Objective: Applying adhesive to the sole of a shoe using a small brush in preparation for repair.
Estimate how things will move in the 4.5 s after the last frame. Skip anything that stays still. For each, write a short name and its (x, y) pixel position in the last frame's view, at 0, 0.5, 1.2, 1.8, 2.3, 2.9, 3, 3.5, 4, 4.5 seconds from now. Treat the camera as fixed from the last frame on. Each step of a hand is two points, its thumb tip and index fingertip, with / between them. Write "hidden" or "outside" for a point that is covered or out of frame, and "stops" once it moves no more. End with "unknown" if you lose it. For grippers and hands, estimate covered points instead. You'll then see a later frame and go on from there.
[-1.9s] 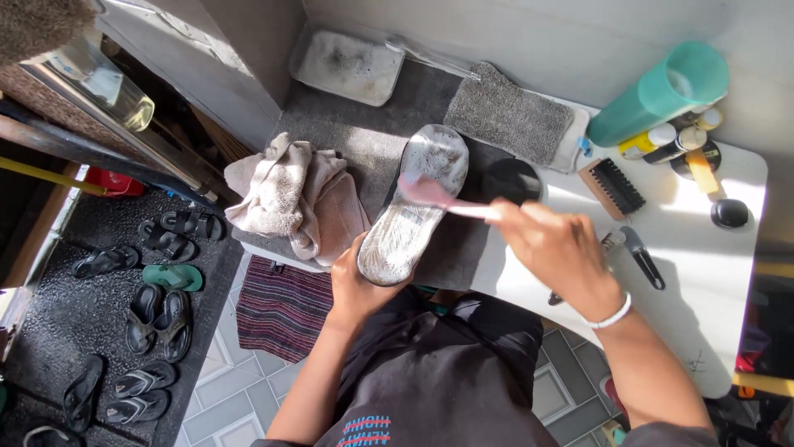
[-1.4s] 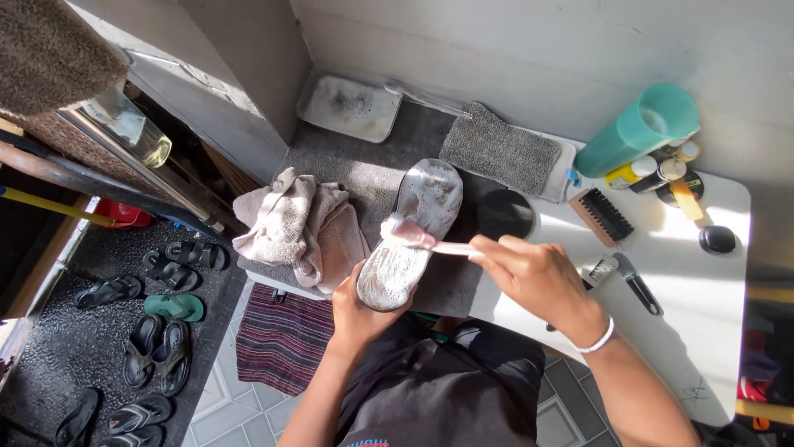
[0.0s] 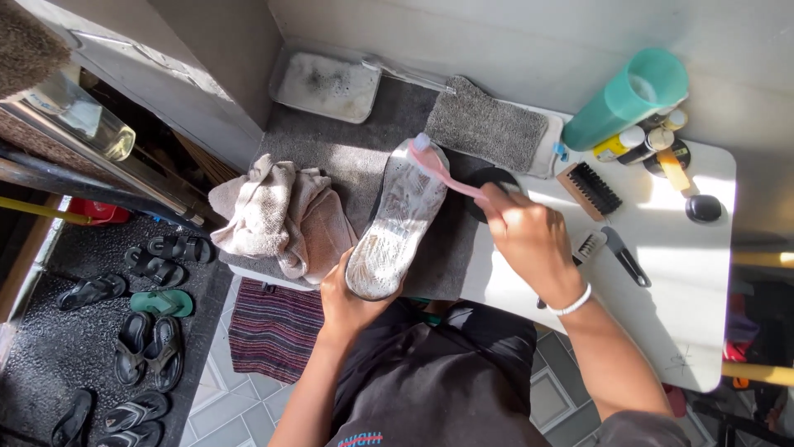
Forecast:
pink long-handled brush: (455, 184) (464, 184) (483, 144) (447, 153) (454, 181) (462, 230) (470, 186) (470, 175) (462, 219) (433, 274)
right hand: (479, 202)/(485, 199) (486, 207)/(497, 206) (507, 158)/(520, 162) (480, 158)/(469, 154) (492, 193)/(478, 181) (506, 238)/(489, 223) (509, 197)/(498, 188) (501, 186)/(495, 186) (491, 244)/(489, 233) (466, 301)/(469, 297)

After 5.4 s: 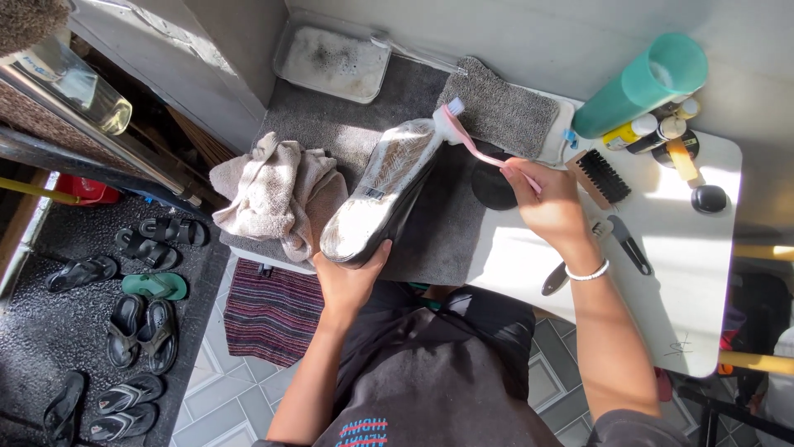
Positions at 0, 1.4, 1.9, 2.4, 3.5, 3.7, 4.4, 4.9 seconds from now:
dark shoe with brown sole: (386, 192) (410, 202) (414, 205) (415, 205) (403, 196) stops
pink long-handled brush: (478, 151) (460, 143) (462, 185) (456, 257) (410, 70) (421, 74) (438, 77) (429, 66)
left hand: (392, 239)/(362, 225) (409, 270)/(372, 231) (411, 275)/(378, 235) (413, 275)/(378, 235) (407, 255)/(367, 225) (407, 254)/(368, 224) (409, 254)/(368, 226) (404, 256)/(365, 217)
right hand: (507, 169)/(502, 169) (489, 148)/(488, 155) (500, 203)/(499, 200) (496, 282)/(491, 266) (436, 93)/(435, 90) (449, 92)/(445, 88) (466, 87)/(458, 84) (468, 67)/(462, 75)

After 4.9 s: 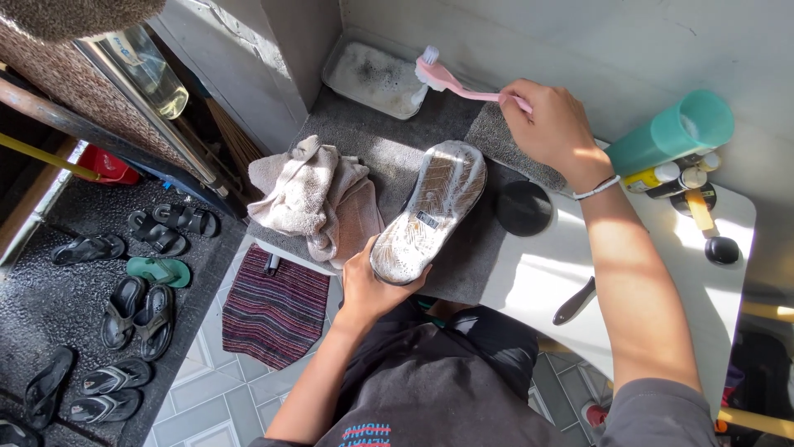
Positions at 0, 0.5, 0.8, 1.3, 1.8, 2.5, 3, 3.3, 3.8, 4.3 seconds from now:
dark shoe with brown sole: (429, 214) (428, 213) (429, 213) (429, 213) (429, 213) (429, 214) (430, 214) (434, 215) (441, 220) (456, 227)
pink long-handled brush: (471, 94) (447, 92) (436, 99) (439, 121) (457, 122) (477, 124) (477, 128) (509, 164) (537, 183) (515, 175)
left hand: (425, 269)/(392, 228) (424, 268)/(392, 226) (431, 269)/(395, 236) (430, 269)/(393, 235) (430, 271)/(393, 235) (429, 270)/(392, 237) (429, 268)/(392, 235) (433, 273)/(393, 233) (432, 288)/(406, 240) (442, 279)/(420, 248)
right hand: (509, 100)/(501, 107) (482, 100)/(479, 107) (465, 108)/(467, 118) (459, 137)/(468, 144) (483, 145)/(488, 148) (509, 135)/(504, 133) (525, 144)/(510, 147) (540, 180)/(530, 160) (565, 198)/(553, 190) (538, 190)/(526, 185)

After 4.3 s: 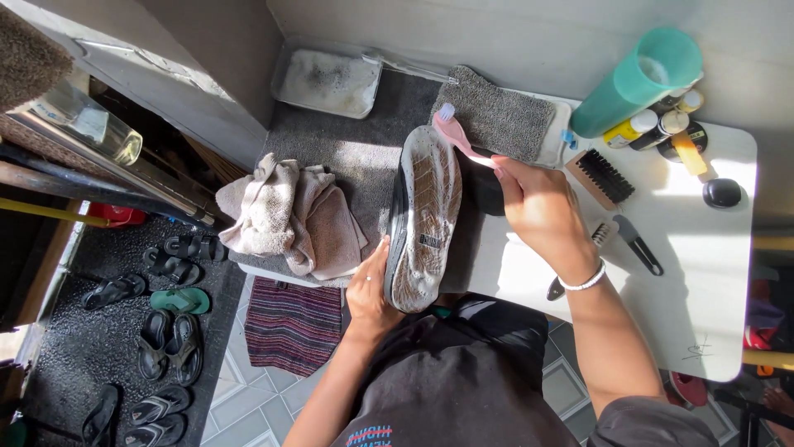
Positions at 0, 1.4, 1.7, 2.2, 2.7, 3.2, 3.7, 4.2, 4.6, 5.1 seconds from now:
dark shoe with brown sole: (423, 219) (427, 219) (425, 218) (423, 218) (418, 219) (418, 217) (417, 218) (417, 219) (403, 209) (409, 212)
pink long-handled brush: (474, 154) (482, 172) (478, 211) (449, 122) (401, 81) (413, 95) (423, 107) (441, 108) (469, 138) (454, 212)
left hand: (418, 273)/(390, 246) (417, 281)/(394, 242) (419, 283)/(391, 242) (418, 280)/(387, 240) (416, 281)/(385, 239) (417, 280)/(384, 239) (417, 282)/(384, 239) (417, 284)/(383, 238) (408, 271)/(358, 224) (413, 275)/(372, 225)
right hand: (499, 166)/(489, 162) (526, 182)/(508, 167) (515, 221)/(503, 211) (485, 143)/(468, 127) (427, 100)/(413, 81) (440, 113)/(424, 100) (452, 124)/(435, 110) (472, 122)/(460, 107) (501, 147)/(489, 137) (494, 226)/(483, 222)

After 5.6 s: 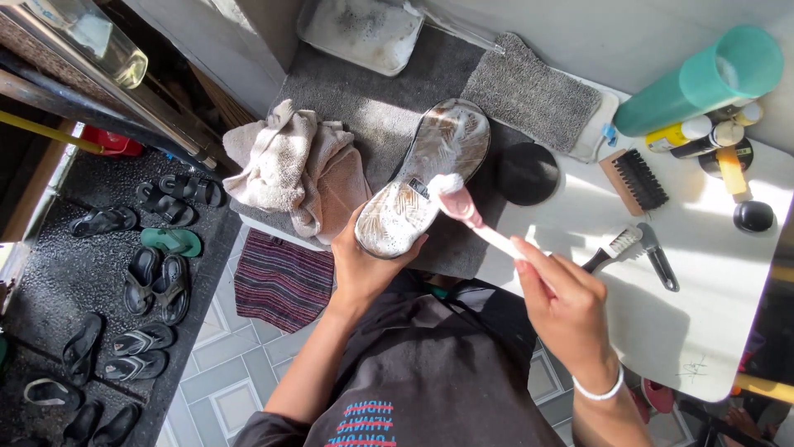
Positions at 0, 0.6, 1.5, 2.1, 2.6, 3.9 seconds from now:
pink long-handled brush: (484, 231) (448, 275) (472, 214) (444, 233) (474, 178) (476, 217)
right hand: (524, 262)/(519, 238) (491, 304)/(482, 281) (518, 235)/(506, 216) (494, 256)/(470, 237) (516, 199)/(510, 194) (520, 244)/(510, 224)

